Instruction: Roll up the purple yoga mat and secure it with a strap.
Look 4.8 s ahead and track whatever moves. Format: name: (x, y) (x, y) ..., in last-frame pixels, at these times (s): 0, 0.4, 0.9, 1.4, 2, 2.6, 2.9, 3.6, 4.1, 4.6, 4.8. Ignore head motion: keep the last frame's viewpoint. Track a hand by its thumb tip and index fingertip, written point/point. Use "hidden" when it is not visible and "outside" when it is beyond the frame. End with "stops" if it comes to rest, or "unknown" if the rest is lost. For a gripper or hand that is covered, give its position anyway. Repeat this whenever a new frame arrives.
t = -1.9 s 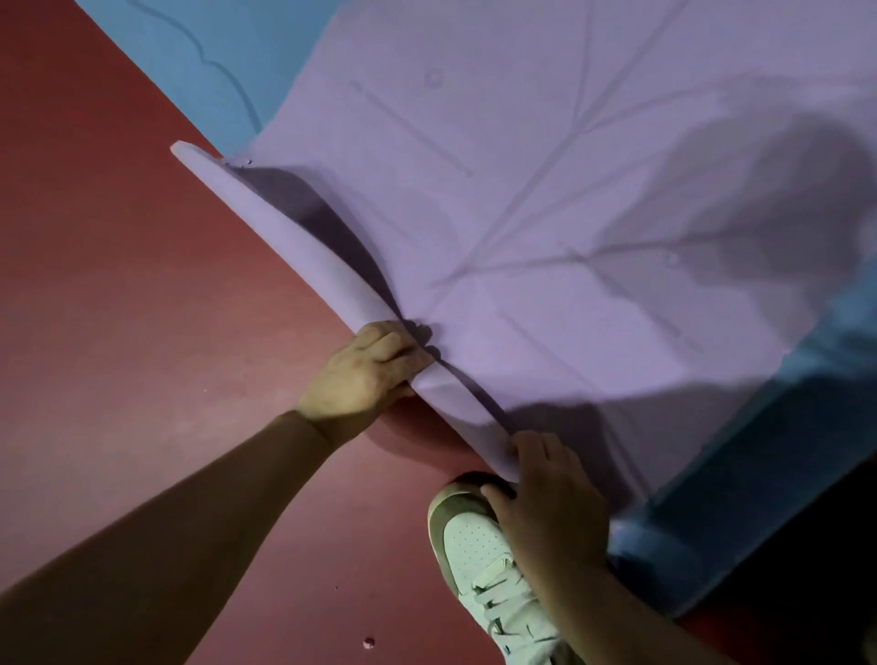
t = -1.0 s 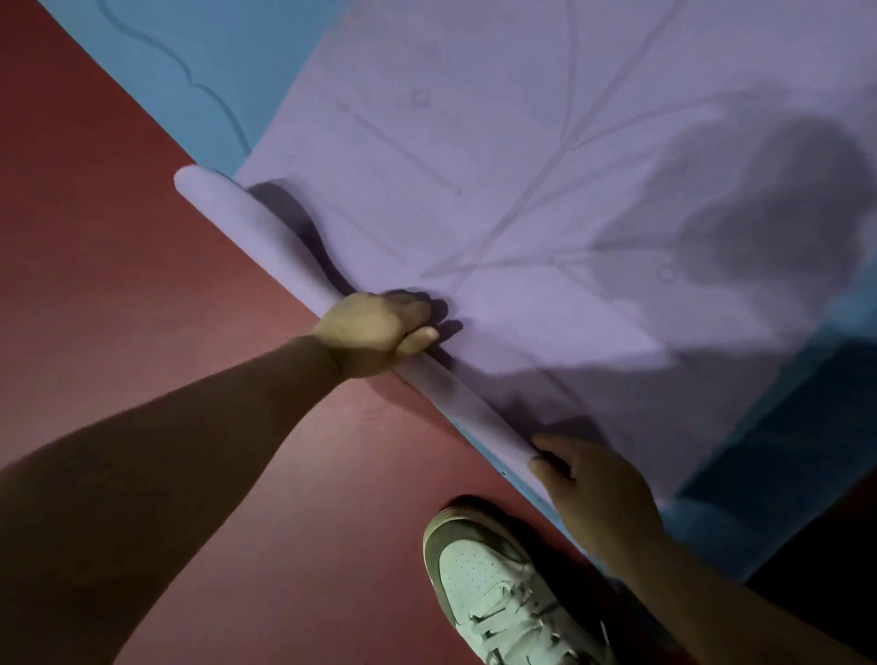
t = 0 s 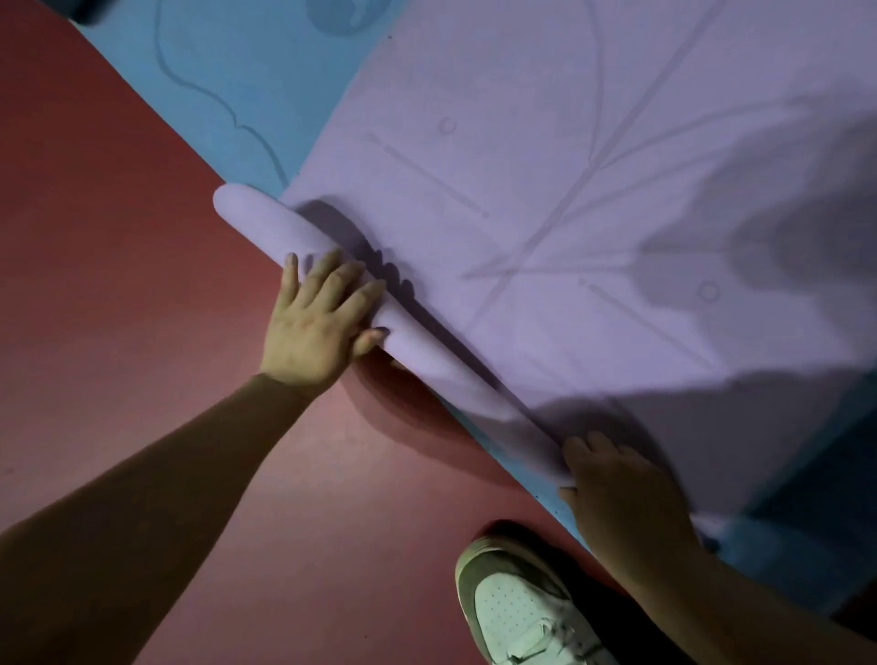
purple yoga mat: (569, 240) (574, 241) (582, 261) (582, 260) (579, 246) (601, 222) (606, 213) (617, 196) (627, 184) (629, 182) (628, 176)
left hand: (383, 320)/(364, 279) (398, 288)/(370, 288) (416, 278)/(379, 281) (402, 323)/(381, 281) (423, 291)/(405, 263) (464, 313)/(444, 279) (482, 287)/(457, 265) (481, 302)/(479, 247) (505, 279)/(486, 237) (496, 295)/(504, 220) (518, 282)/(498, 221)
right hand: (574, 528)/(580, 487) (578, 522)/(600, 490) (583, 500)/(588, 460) (593, 521)/(580, 457) (577, 437)/(582, 411) (607, 423)/(582, 367) (579, 410)/(582, 362) (593, 366)/(605, 327) (612, 367)/(621, 333) (607, 351)/(644, 303) (626, 342)/(645, 309)

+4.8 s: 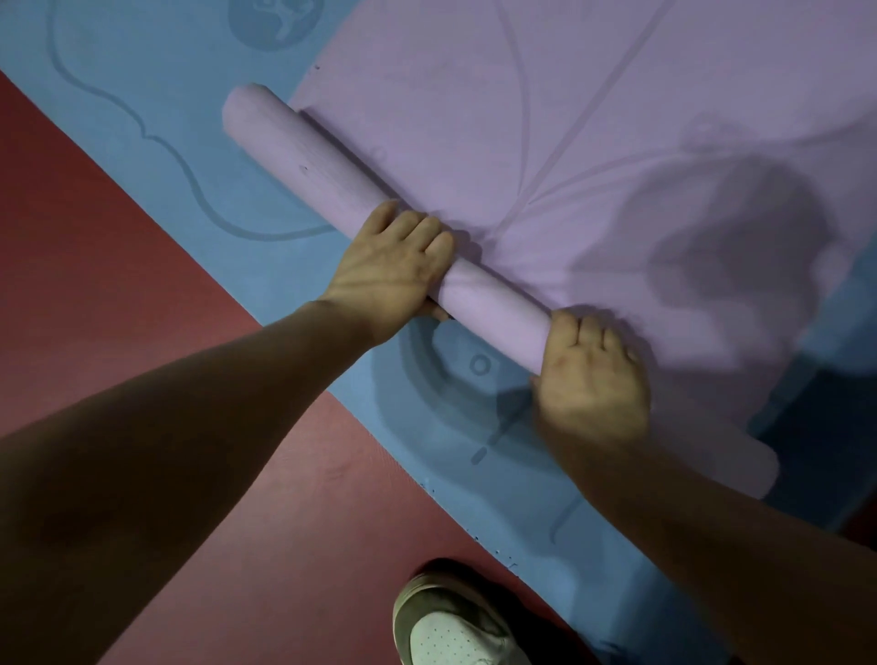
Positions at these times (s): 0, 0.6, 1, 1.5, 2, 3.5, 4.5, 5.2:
purple yoga mat: (555, 206) (549, 260) (545, 261) (550, 251) (552, 241) (622, 167) (637, 140) (588, 225)
left hand: (454, 308)/(432, 246) (434, 394)/(411, 336) (442, 386)/(429, 325) (458, 358)/(432, 316) (435, 345)/(445, 299) (481, 330)/(482, 266) (496, 305)/(505, 250) (453, 411)/(457, 359)
right hand: (560, 368)/(576, 335) (529, 452)/(546, 419) (533, 445)/(544, 412) (551, 433)/(552, 390) (536, 426)/(564, 378) (609, 358)/(612, 321) (606, 386)/(636, 325) (552, 500)/(588, 424)

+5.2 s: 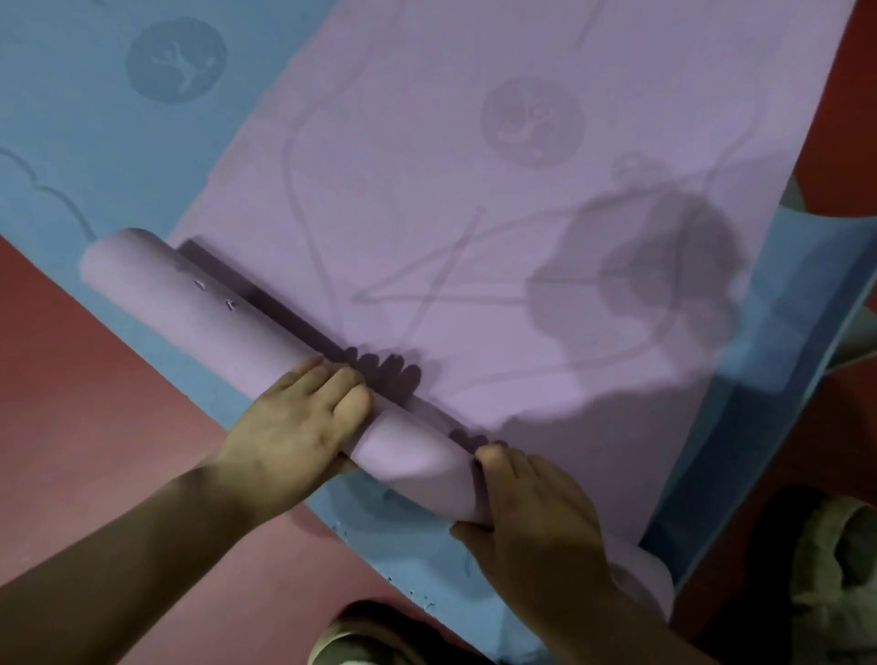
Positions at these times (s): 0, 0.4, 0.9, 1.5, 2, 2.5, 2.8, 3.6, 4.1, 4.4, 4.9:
purple yoga mat: (473, 267) (470, 276) (470, 270) (476, 253) (479, 248) (502, 205) (516, 186) (482, 253) (475, 267) (475, 260) (481, 248)
left hand: (358, 453)/(358, 402) (362, 444)/(371, 376) (385, 409)/(380, 357) (395, 407)/(393, 351) (403, 402)/(414, 322) (436, 347)/(425, 300) (403, 370)/(426, 271) (368, 442)/(381, 381) (372, 476)/(393, 381) (391, 453)/(399, 378) (418, 398)/(413, 324)
right hand: (455, 534)/(486, 455) (468, 498)/(485, 417) (473, 477)/(480, 421) (487, 460)/(493, 389) (519, 412)/(520, 374) (488, 424)/(513, 347) (505, 395)/(529, 322) (473, 494)/(485, 433) (480, 515)/(489, 419) (490, 503)/(496, 421) (482, 481)/(519, 399)

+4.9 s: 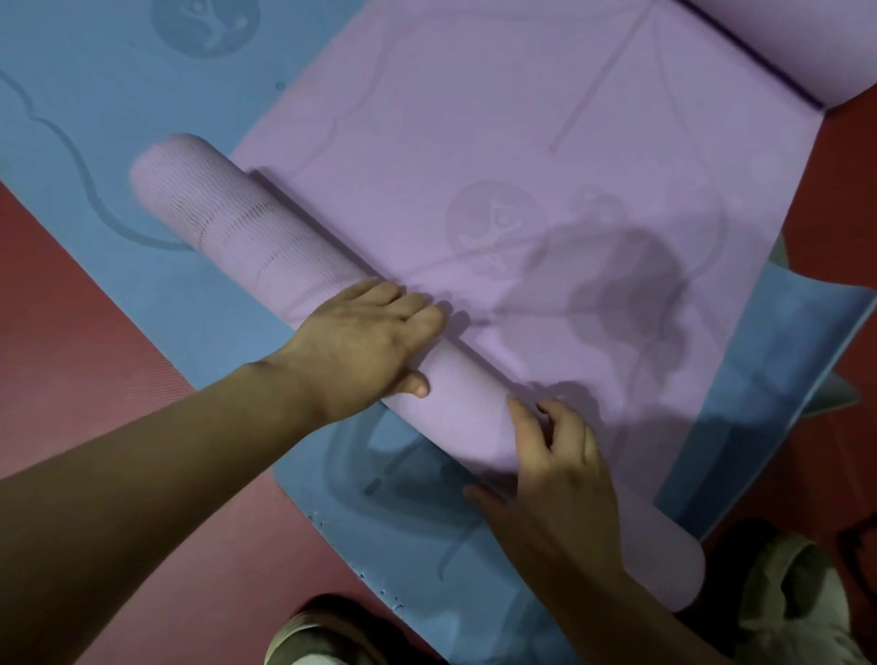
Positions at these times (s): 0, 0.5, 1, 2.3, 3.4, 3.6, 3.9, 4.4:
purple yoga mat: (500, 254) (501, 247) (512, 232) (496, 266) (516, 245) (517, 242) (491, 266) (480, 247)
left hand: (416, 393)/(421, 318) (385, 422)/(419, 327) (417, 371)/(462, 291) (437, 438)/(433, 355) (415, 399)/(454, 295) (434, 378)/(473, 284) (422, 434)/(428, 355) (447, 431)/(439, 318)
right hand: (470, 481)/(515, 406) (495, 457)/(531, 408) (499, 433)/(557, 379) (529, 495)/(546, 399) (511, 478)/(572, 380) (542, 440)/(578, 368) (552, 482)/(567, 398) (571, 476)/(570, 365)

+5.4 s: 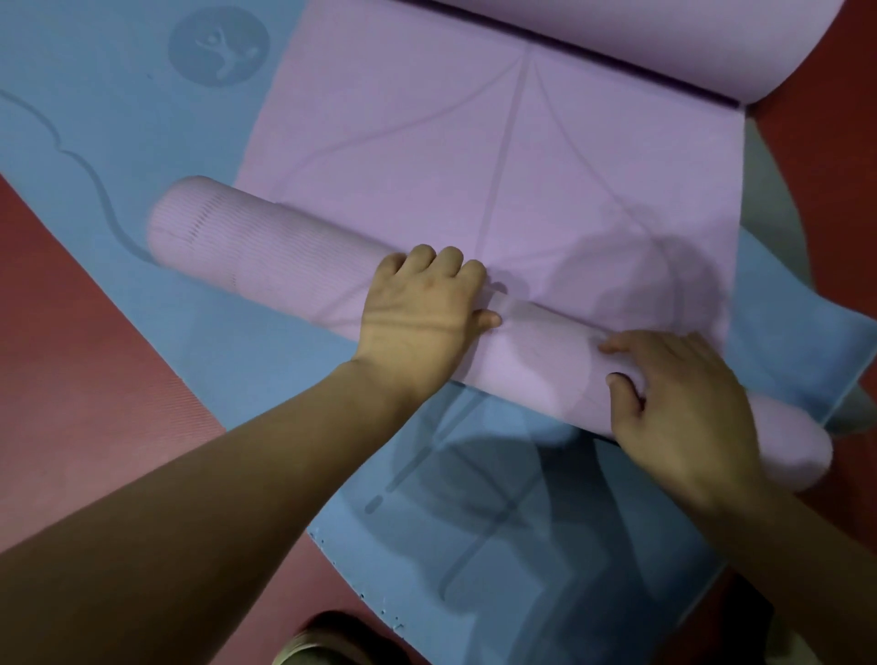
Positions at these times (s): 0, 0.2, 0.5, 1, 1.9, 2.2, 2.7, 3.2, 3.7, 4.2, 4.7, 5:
purple yoga mat: (507, 219) (503, 220) (506, 210) (481, 262) (448, 249) (450, 247) (451, 232) (450, 217) (423, 261) (415, 287) (407, 276) (406, 258)
left hand: (493, 315)/(459, 294) (502, 336)/(460, 292) (443, 354)/(469, 257) (438, 451)/(453, 365) (485, 434)/(446, 356) (491, 408)/(455, 327) (454, 405)/(415, 327) (414, 387)/(420, 284) (409, 483)/(420, 383) (440, 504)/(405, 407) (440, 413)/(392, 360) (429, 361)/(376, 347)
right hand: (628, 376)/(610, 349) (595, 398)/(615, 342) (582, 423)/(613, 328) (586, 466)/(609, 396) (623, 462)/(599, 363) (518, 464)/(541, 377) (521, 411)/(535, 336) (519, 425)/(534, 301) (544, 470)/(534, 375) (548, 489)/(524, 370) (523, 415)/(509, 324) (531, 374)/(516, 320)

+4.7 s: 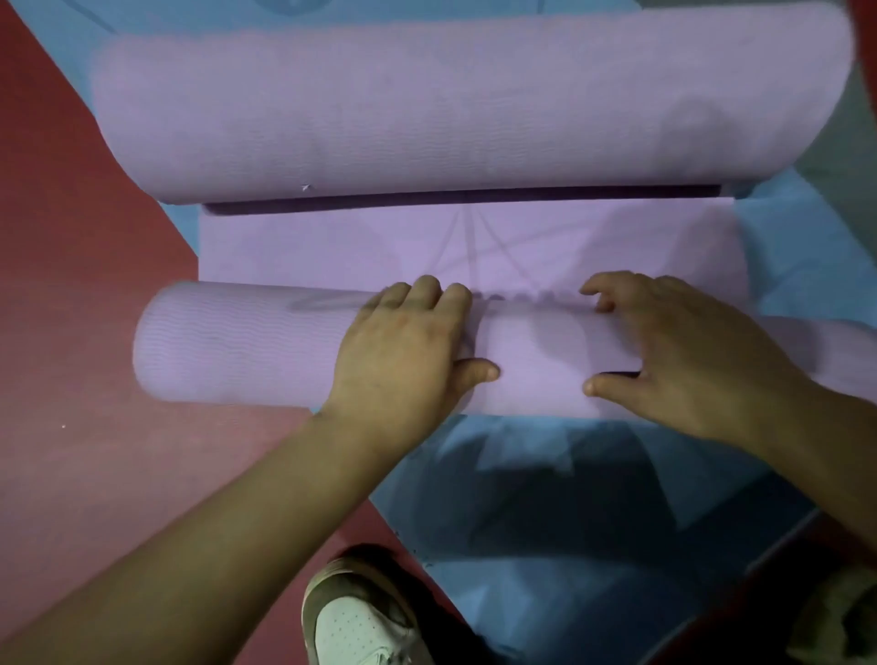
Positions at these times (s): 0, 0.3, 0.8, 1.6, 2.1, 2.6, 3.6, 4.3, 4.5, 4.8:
purple yoga mat: (480, 226) (481, 207) (478, 206) (449, 294) (447, 284) (441, 296) (424, 312) (419, 364) (414, 336) (383, 292)
left hand: (500, 368)/(453, 312) (494, 316)/(439, 297) (452, 368)/(439, 286) (453, 460)/(424, 340) (458, 393)/(402, 315) (419, 465)/(388, 350) (430, 504)/(381, 375) (400, 525)/(377, 391) (396, 497)/(375, 369) (380, 373)/(335, 282)
right hand: (583, 381)/(578, 287) (597, 341)/(584, 285) (566, 401)/(573, 278) (554, 454)/(540, 330) (550, 399)/(552, 307) (574, 438)/(564, 335) (566, 459)/(543, 341) (537, 521)/(504, 391) (527, 503)/(489, 364) (511, 401)/(506, 338)

